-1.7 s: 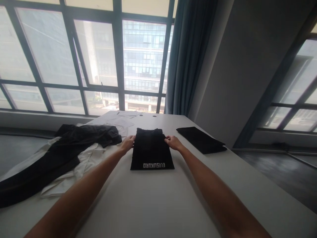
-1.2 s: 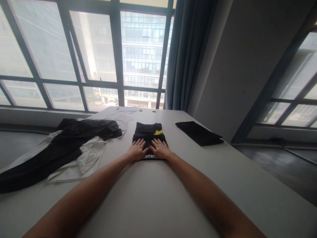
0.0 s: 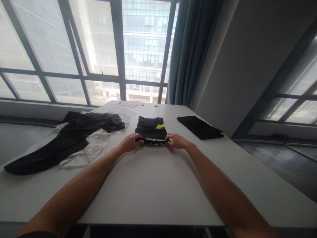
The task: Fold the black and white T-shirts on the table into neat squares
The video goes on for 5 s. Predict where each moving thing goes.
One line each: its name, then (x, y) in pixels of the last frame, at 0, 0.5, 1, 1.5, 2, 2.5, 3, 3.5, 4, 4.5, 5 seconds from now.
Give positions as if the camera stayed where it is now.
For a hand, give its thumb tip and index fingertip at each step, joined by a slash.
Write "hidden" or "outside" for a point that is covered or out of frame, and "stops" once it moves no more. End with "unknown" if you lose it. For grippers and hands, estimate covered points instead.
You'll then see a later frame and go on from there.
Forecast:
black T-shirt with white and yellow graffiti print: (151, 132) (151, 131) (153, 134) (154, 135) (152, 132) (150, 137) (150, 138) (150, 138) (151, 136) (176, 126) (196, 117)
left hand: (143, 142)/(142, 141) (142, 140)/(141, 139) (144, 145)/(144, 144) (141, 132)/(142, 131) (140, 124)/(137, 120) (151, 133)/(150, 130) (148, 134)/(143, 130) (143, 134)/(139, 130) (137, 136)/(138, 134) (138, 139)/(138, 137) (138, 140)/(139, 137)
right hand: (166, 143)/(165, 142) (168, 145)/(166, 140) (168, 144)/(166, 139) (168, 132)/(167, 131) (163, 124)/(165, 121) (151, 132)/(151, 129) (151, 132)/(153, 129) (159, 133)/(163, 130) (160, 135)/(163, 134) (186, 119)/(186, 114) (205, 109)/(206, 106)

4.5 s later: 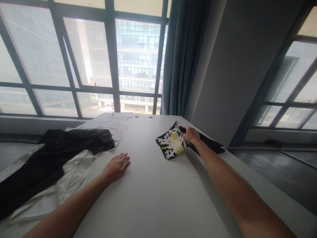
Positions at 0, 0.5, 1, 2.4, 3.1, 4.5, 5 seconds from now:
black T-shirt with white and yellow graffiti print: (172, 141) (194, 131) (196, 139) (197, 136) (200, 144) (222, 166) (222, 166)
left hand: (129, 162)/(130, 158) (130, 162)/(130, 158) (130, 163)/(130, 158) (129, 163)/(130, 158) (129, 163)/(130, 158) (129, 163)/(130, 158) (114, 144)/(113, 144)
right hand: (183, 133)/(182, 128) (202, 122)/(203, 118) (188, 129)/(193, 128) (186, 141)/(189, 137) (199, 149)/(199, 149) (169, 149)/(173, 144) (164, 150)/(167, 146)

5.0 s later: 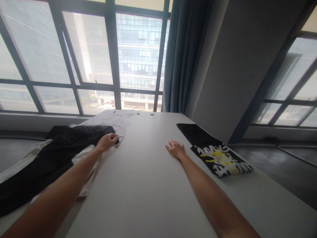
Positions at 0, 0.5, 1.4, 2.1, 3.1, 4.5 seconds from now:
black Nike T-shirt: (52, 157) (78, 156) (120, 156) (129, 165) (133, 164) (142, 138)
right hand: (166, 145)/(168, 142) (166, 144)/(167, 142) (183, 140)/(181, 135) (168, 143)/(171, 144) (176, 146)/(172, 141) (168, 115)/(172, 110)

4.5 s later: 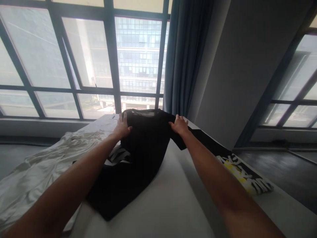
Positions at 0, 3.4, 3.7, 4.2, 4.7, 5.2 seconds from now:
black Nike T-shirt: (139, 155) (146, 171) (145, 169) (150, 171) (146, 171) (149, 167)
left hand: (131, 128)/(127, 117) (117, 135)/(112, 136) unknown
right hand: (170, 123)/(174, 117) (158, 153)/(158, 147) (158, 153)/(159, 147) (159, 152)/(159, 147) (159, 152)/(160, 147) (163, 153)/(165, 145)

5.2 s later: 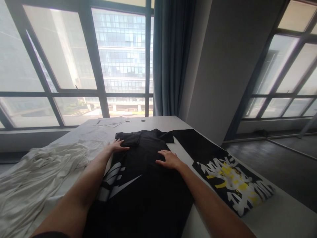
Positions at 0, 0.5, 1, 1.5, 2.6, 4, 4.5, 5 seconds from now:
black Nike T-shirt: (140, 180) (137, 186) (138, 183) (147, 184) (147, 185) (140, 194) (144, 186) (145, 187)
left hand: (129, 149)/(124, 140) (123, 154)/(117, 153) (102, 195)/(101, 187) (134, 215)/(133, 200) (131, 194)/(131, 187) (127, 182)/(126, 171) (135, 190)/(136, 175) (128, 181)/(128, 169)
right hand: (155, 162)/(157, 152) (156, 163)/(158, 153) (156, 161)/(159, 154) (156, 162)/(159, 154) (164, 166)/(170, 154) (150, 209)/(145, 189) (163, 151)/(171, 155) (162, 127)/(162, 129)

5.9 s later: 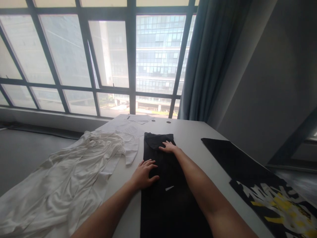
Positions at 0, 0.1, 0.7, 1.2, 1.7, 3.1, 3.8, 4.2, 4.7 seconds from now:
black Nike T-shirt: (167, 184) (167, 181) (169, 181) (169, 166) (167, 157) (168, 161) (174, 167) (175, 175) (169, 171)
left hand: (159, 178)/(159, 167) (158, 176)/(158, 166) (154, 174)/(159, 167) (160, 180)/(160, 168) (161, 181)/(161, 171) (154, 180)/(154, 175) (156, 188)/(154, 183) (156, 158)/(155, 156) (149, 164)/(147, 154)
right hand: (159, 148)/(163, 142) (159, 145)/(164, 140) (166, 156)/(169, 149) (168, 147)/(172, 143) (168, 154)/(173, 148) (195, 179)/(189, 179) (204, 176)/(202, 174) (197, 161)/(196, 160) (186, 167)/(188, 159)

